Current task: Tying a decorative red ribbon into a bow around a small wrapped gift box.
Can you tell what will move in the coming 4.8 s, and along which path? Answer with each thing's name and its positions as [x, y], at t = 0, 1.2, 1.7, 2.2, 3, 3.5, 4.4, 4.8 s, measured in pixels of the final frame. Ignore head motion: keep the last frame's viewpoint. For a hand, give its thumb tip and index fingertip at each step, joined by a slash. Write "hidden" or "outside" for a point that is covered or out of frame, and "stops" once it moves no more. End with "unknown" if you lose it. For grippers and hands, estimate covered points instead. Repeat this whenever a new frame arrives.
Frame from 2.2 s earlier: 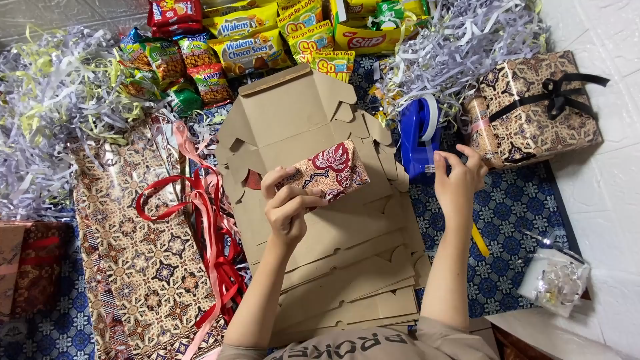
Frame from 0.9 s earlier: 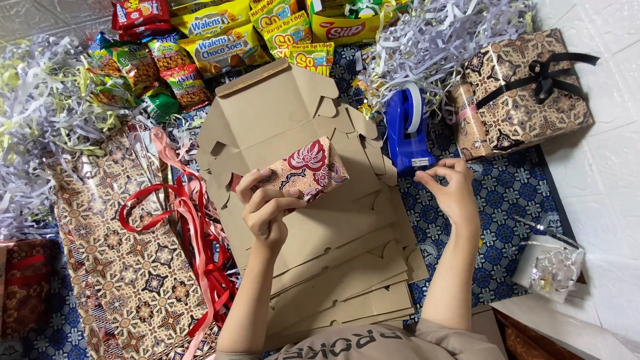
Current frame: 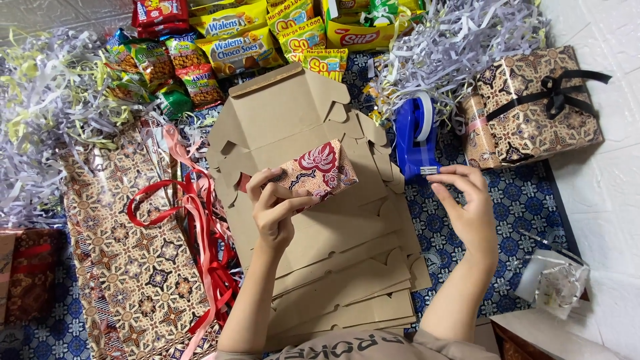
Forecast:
small gift box in peach floral paper: [313, 174] [311, 179] [311, 177] [308, 173] [333, 224] [326, 230] [311, 197] [311, 194]
left hand: [292, 194]/[316, 200] [296, 202]/[317, 207] [292, 197]/[316, 205] [285, 193]/[311, 201] [331, 292]/[346, 288] [300, 294]/[312, 294] [297, 200]/[282, 173] [311, 159]/[302, 143]
right hand: [434, 181]/[430, 178] [324, 205]/[329, 202] [323, 197]/[337, 182] [323, 196]/[312, 186] [399, 209]/[371, 185] [358, 236]/[369, 195] [326, 189]/[328, 159] [313, 156]/[312, 137]

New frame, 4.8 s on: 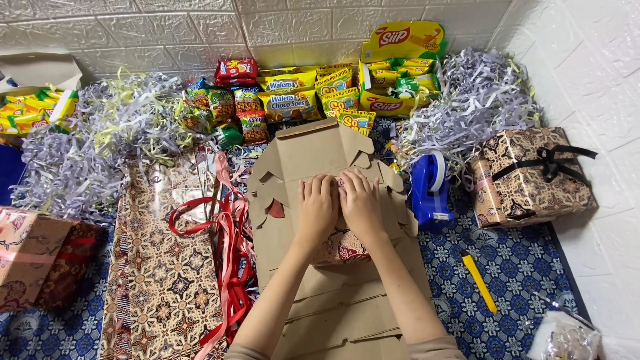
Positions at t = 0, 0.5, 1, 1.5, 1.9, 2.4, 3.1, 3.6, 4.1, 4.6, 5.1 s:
small gift box in peach floral paper: [339, 220] [339, 220] [339, 220] [339, 220] [339, 220] [339, 220] [339, 220] [336, 220] [341, 206] [348, 204] [337, 205]
left hand: [337, 192]/[331, 178] [335, 193]/[327, 171] [336, 194]/[326, 169] [340, 211]/[331, 185] [336, 231]/[329, 203] [333, 241]/[321, 215] [326, 245]/[305, 218] [319, 242]/[301, 216] [320, 233]/[305, 209] [310, 228]/[311, 209] [339, 251]/[318, 208]
right hand: [340, 190]/[340, 175] [342, 203]/[343, 181] [340, 234]/[343, 207] [344, 235]/[344, 209] [341, 236]/[342, 210] [340, 235]/[341, 208] [339, 235]/[341, 209] [358, 253]/[371, 225] [350, 246]/[370, 212] [340, 245]/[326, 228] [344, 246]/[363, 209]

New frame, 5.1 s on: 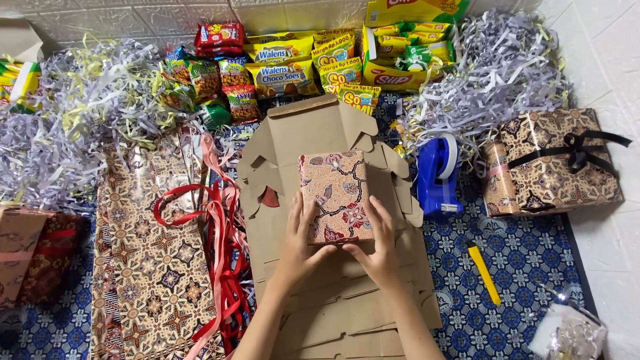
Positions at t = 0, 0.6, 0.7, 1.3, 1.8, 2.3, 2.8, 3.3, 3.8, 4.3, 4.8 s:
red satin ribbon: hidden hidden hidden hidden hidden hidden hidden [222, 220] [262, 237] [293, 255] [353, 245]
left hand: [338, 248]/[314, 201] [337, 244]/[319, 204] [337, 243]/[319, 205] [338, 241]/[319, 206] [337, 244]/[317, 205] [336, 245]/[317, 207] [268, 220]/[270, 212] [229, 213]/[223, 213] [268, 246]/[267, 248] [304, 262]/[298, 245] [301, 256]/[304, 255]
right hand: [343, 244]/[364, 204] [339, 240]/[347, 216] [340, 239]/[348, 217] [340, 239]/[347, 217] [338, 241]/[346, 217] [347, 237]/[346, 218] [340, 244]/[347, 217] [333, 252]/[349, 216] [273, 247]/[274, 218] [307, 254]/[298, 253] [402, 234]/[393, 229]

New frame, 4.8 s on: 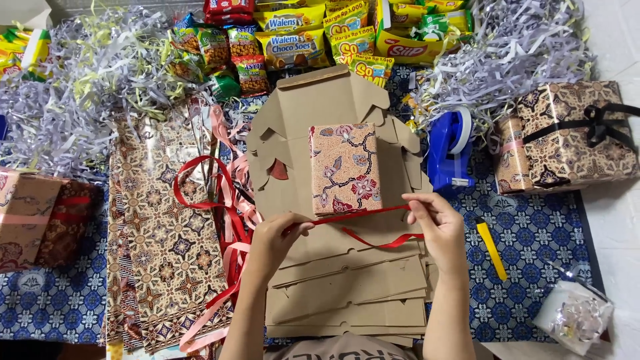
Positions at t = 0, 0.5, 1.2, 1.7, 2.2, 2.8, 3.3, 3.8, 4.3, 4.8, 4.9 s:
small gift box in peach floral paper: [345, 169] [345, 169] [345, 169] [345, 169] [345, 169] [346, 168] [349, 176] [378, 237] [357, 171] [339, 171] [339, 171]
red satin ribbon: [362, 213] [374, 210] [361, 209] [343, 191] [346, 187] [349, 183] [351, 168] [352, 169] [316, 180] [390, 167] [390, 167]
left hand: [310, 224]/[313, 223] [286, 221]/[286, 222] [233, 209]/[231, 211] [231, 194]/[223, 195] [303, 187]/[305, 188] [317, 190]/[311, 198] [326, 168]/[323, 176] [317, 167]/[319, 181] [311, 178]/[313, 181] [304, 172]/[306, 169] [304, 174]/[306, 171]
right hand: [413, 202]/[403, 197] [471, 196]/[463, 192] [478, 216]/[482, 198] [442, 178]/[441, 185] [373, 213]/[381, 190] [359, 219]/[363, 183] [365, 220]/[363, 190] [430, 268]/[406, 236] [374, 216]/[381, 183] [356, 215]/[355, 183] [352, 223]/[357, 178]

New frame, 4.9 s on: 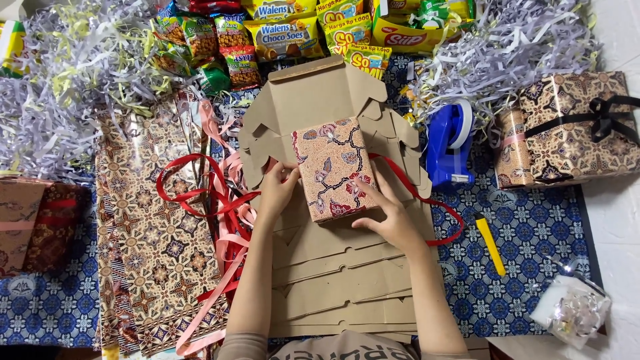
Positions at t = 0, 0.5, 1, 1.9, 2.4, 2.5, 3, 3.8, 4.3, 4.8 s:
red satin ribbon: [388, 164] [392, 168] [400, 181] [395, 183] [400, 196] [401, 196] [394, 212] [375, 159] [361, 157] [358, 141]
left hand: [299, 172]/[301, 169] [302, 172]/[308, 168] [305, 181]/[308, 164] [269, 178]/[275, 169] [261, 157]/[264, 144] [254, 152]/[252, 134] [292, 181]/[284, 113] [355, 98]/[352, 99] [298, 110]/[364, 80] [356, 139]/[352, 160]
right hand: [349, 225]/[354, 179] [398, 180]/[401, 163] [420, 184]/[415, 177] [462, 185]/[449, 176] [437, 196]/[436, 182] [439, 194]/[440, 178] [422, 186]/[401, 168] [363, 136]/[365, 127] [360, 146]/[366, 144] [355, 136]/[354, 123]

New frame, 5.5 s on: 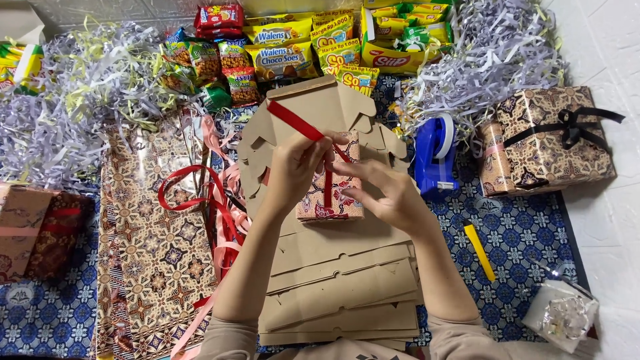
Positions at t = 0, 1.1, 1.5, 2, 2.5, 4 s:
red satin ribbon: [329, 158] [329, 153] [326, 158] [324, 172] [323, 178] [328, 180]
left hand: [328, 138]/[343, 138] [294, 155]/[305, 148] [270, 183]/[281, 179] [291, 225]/[296, 218] [295, 236]/[302, 229] [318, 191]/[315, 191]
right hand: [347, 194]/[340, 172] [373, 137]/[371, 126] [386, 120]/[385, 111] [374, 124]/[374, 116] [374, 125]/[373, 117] [333, 169]/[333, 169]

